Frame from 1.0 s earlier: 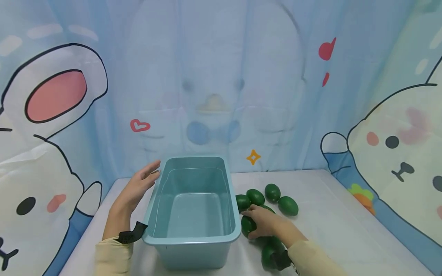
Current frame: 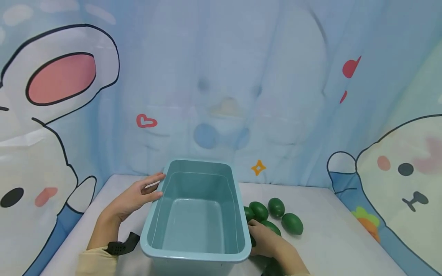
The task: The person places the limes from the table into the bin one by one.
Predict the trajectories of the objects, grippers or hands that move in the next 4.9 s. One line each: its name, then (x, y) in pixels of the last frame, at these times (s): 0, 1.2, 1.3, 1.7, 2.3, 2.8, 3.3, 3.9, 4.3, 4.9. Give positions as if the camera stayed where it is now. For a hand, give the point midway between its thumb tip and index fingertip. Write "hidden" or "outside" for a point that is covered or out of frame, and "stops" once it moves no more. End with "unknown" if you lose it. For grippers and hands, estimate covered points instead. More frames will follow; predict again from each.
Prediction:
green lime: (252, 240) (260, 209) (261, 206) (259, 201) (244, 208) (237, 210) (233, 211) (181, 246) stops
right hand: (254, 237) (268, 205) (269, 202) (266, 197) (252, 203) (248, 208) (246, 208) (248, 207) (268, 201) (287, 229)

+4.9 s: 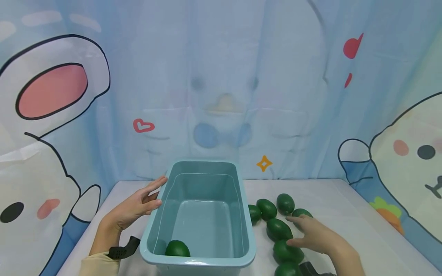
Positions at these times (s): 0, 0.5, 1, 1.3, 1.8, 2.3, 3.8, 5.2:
green lime: (287, 252) (287, 252) (287, 252) (289, 252) (291, 253) (294, 248) (280, 210) (260, 205)
right hand: (295, 227) (294, 234) (298, 240) (297, 244) (296, 250) (297, 245) (282, 208) (261, 204)

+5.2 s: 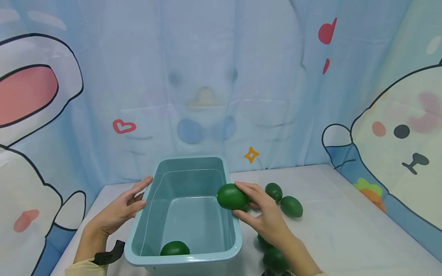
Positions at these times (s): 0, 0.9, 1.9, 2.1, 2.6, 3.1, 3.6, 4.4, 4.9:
green lime: (233, 197) (204, 247) stops
right hand: (246, 196) (242, 203) (275, 184) (293, 178) (331, 178) (319, 188) (307, 195) (301, 200) (303, 201)

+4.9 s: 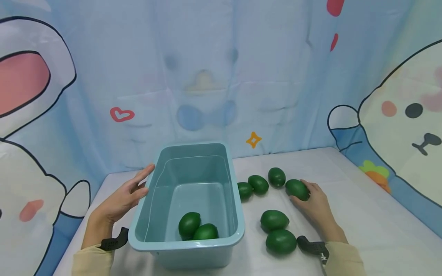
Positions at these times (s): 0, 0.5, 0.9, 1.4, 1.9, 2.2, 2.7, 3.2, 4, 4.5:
green lime: (297, 190) (298, 190) (298, 190) (300, 189) (301, 182) (300, 175) (287, 164) (257, 173) (228, 195) (225, 198)
right hand: (307, 186) (309, 186) (308, 187) (309, 185) (311, 179) (309, 173) (295, 164) (266, 172) (240, 192) (235, 196)

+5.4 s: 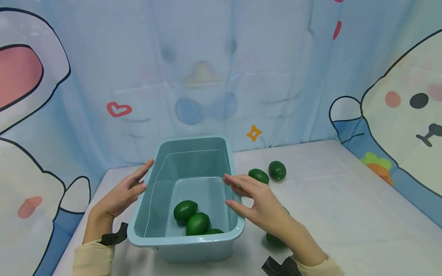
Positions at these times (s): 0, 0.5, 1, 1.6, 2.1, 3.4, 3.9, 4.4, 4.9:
right hand: (237, 189) (241, 187) (268, 168) (281, 166) (280, 178) (282, 206) (281, 209) stops

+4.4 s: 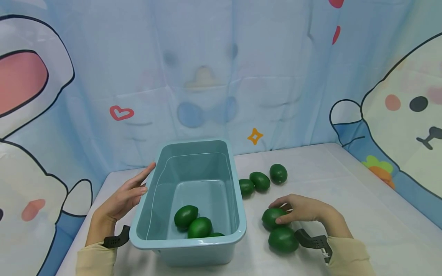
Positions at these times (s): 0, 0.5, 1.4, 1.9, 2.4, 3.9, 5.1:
green lime: (274, 219) (275, 219) (273, 203) (267, 187) (262, 178) (185, 187) (185, 187)
green lime: (283, 240) (283, 240) (281, 234) (278, 228) (272, 200) stops
right hand: (282, 213) (282, 213) (281, 197) (277, 183) (273, 175) (238, 204) (292, 221)

